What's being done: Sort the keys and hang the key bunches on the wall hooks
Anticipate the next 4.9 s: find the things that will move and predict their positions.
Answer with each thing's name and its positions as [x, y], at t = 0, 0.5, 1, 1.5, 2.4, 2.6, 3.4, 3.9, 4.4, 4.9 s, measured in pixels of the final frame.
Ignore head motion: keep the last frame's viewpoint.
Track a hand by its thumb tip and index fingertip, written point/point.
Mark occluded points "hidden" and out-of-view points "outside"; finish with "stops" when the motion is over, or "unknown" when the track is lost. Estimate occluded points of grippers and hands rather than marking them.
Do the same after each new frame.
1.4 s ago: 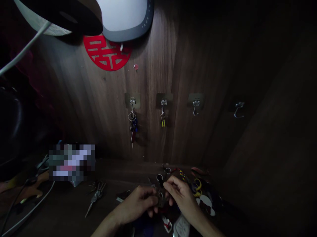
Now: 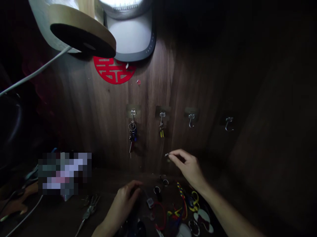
small key bunch on a ring: [167, 157] [163, 128] [161, 130] stops
small dark key bunch: hidden hidden hidden hidden [123, 203] [123, 199] [144, 192] [158, 203] [169, 196] [168, 164]
left hand: [139, 189]/[144, 187] [136, 188]/[141, 186] [134, 189]/[139, 186] [122, 182]/[127, 179] [125, 200]/[125, 206] [127, 193]/[126, 200] [144, 186]/[146, 187] [156, 204]/[161, 197] [147, 192]/[151, 190] [137, 201]/[143, 197]
right hand: [170, 155]/[169, 158] [164, 122]/[163, 126] [166, 133]/[165, 132] [171, 175]/[169, 176] [168, 199]/[165, 202] [168, 199]/[165, 203] [163, 201]/[159, 204] [162, 198]/[161, 204] [169, 190]/[170, 197] [171, 162]/[171, 167]

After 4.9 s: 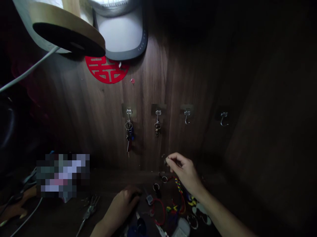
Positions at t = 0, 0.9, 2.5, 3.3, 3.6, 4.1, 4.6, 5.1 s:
small dark key bunch: [165, 161] [157, 131] stops
brass key bunch: [87, 201] [87, 201] [87, 201] [90, 199] [112, 201] [121, 214] [123, 195] [132, 194]
silver key bunch with long key: [89, 211] [89, 211] [89, 211] [88, 212] [115, 219] stops
left hand: [136, 198]/[142, 195] [136, 202]/[142, 196] [125, 193]/[130, 188] [96, 188]/[98, 187] [116, 188]/[120, 185] [123, 236]/[133, 222] [127, 197]/[132, 187] [129, 186]/[130, 189]
right hand: [167, 158]/[167, 164] [156, 125]/[157, 129] [161, 161]/[158, 162] [171, 192]/[168, 193] [169, 193]/[166, 195] [169, 195]/[165, 197] stops

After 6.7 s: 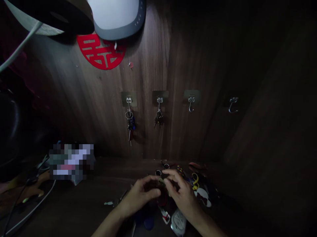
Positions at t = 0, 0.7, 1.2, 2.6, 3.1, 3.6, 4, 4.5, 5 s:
brass key bunch: [160, 185] [158, 182] [159, 185] [162, 118] stops
flat silver keys on a ring: [132, 204] [132, 204] [132, 204] [132, 204] [132, 204] [132, 204] [132, 204] [133, 203] [130, 186]
key bunch with blue fobs: [145, 219] [145, 219] [145, 219] [145, 219] [145, 219] [145, 219] [145, 219] [144, 205] [145, 205]
left hand: [163, 193]/[165, 182] [158, 187]/[157, 175] [160, 190]/[162, 181] [141, 172]/[145, 175] [134, 170]/[138, 171] [130, 173]/[134, 173] [133, 190]/[137, 189] [144, 183]/[147, 189] [126, 173]/[130, 174]
right hand: [166, 180]/[162, 174] [165, 179]/[161, 178] [164, 180]/[162, 185] [161, 110]/[160, 113] [166, 132]/[165, 126] [168, 177]/[161, 171] [161, 191]/[156, 195] stops

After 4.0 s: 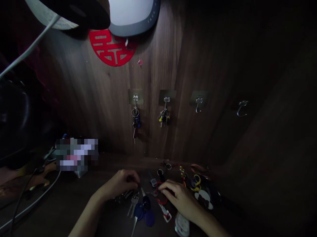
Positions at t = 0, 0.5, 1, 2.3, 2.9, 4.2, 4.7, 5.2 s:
flat silver keys on a ring: [134, 202] [136, 199] [133, 183] [139, 180] [136, 180] stops
key bunch with blue fobs: [144, 212] [147, 201] [147, 202] [147, 202] [150, 197] [132, 125] [133, 117] [134, 120]
left hand: [136, 186]/[139, 185] [147, 180]/[149, 187] [129, 170]/[133, 171] [133, 177]/[136, 175] [149, 191]/[150, 192] [132, 118]/[132, 117] [136, 111]/[134, 106] [133, 133]/[131, 126]

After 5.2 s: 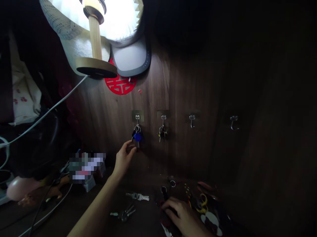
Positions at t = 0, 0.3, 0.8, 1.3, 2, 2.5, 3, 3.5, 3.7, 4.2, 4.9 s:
flat silver keys on a ring: [138, 197] [138, 197] [138, 197] [138, 196] [134, 196] [134, 196] [142, 204] [153, 214] [158, 205] [172, 185] [165, 135]
left hand: [135, 147]/[133, 141] [129, 171]/[130, 165] [125, 190]/[128, 187] [130, 198]/[132, 196] [126, 191]/[131, 190] [129, 199]/[131, 197] [139, 202]/[141, 203] [148, 212]/[151, 216] [147, 210]/[148, 212] [135, 194]/[137, 197] [134, 196]/[136, 198]
right hand: [168, 210]/[161, 212] [167, 209]/[161, 213] [169, 202]/[165, 206] [182, 193]/[178, 194] [182, 194]/[178, 195] [181, 194]/[177, 196] [169, 196]/[164, 197] [156, 214]/[153, 216] [160, 206]/[158, 211] [174, 181]/[175, 187] [163, 128]/[165, 131]

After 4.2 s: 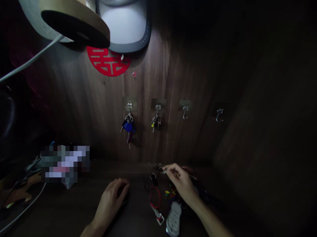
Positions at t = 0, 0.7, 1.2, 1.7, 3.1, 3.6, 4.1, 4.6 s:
silver key bunch with long key: [117, 211] [117, 211] [117, 211] [117, 211] hidden [97, 191] [111, 197] [125, 201]
flat silver keys on a ring: [164, 173] [161, 125] [158, 124] stops
left hand: [128, 185]/[129, 187] [126, 187]/[127, 189] [126, 186]/[127, 188] [119, 181]/[120, 183] [122, 189]/[122, 193] [121, 180]/[121, 189] [128, 195]/[129, 189] [130, 191]/[132, 187]
right hand: [167, 169]/[167, 174] [161, 117]/[162, 121] [158, 117]/[158, 119] [160, 140]/[160, 139] [126, 199]/[122, 190] [126, 196]/[121, 186] [139, 189]/[134, 185] [139, 196]/[134, 195]

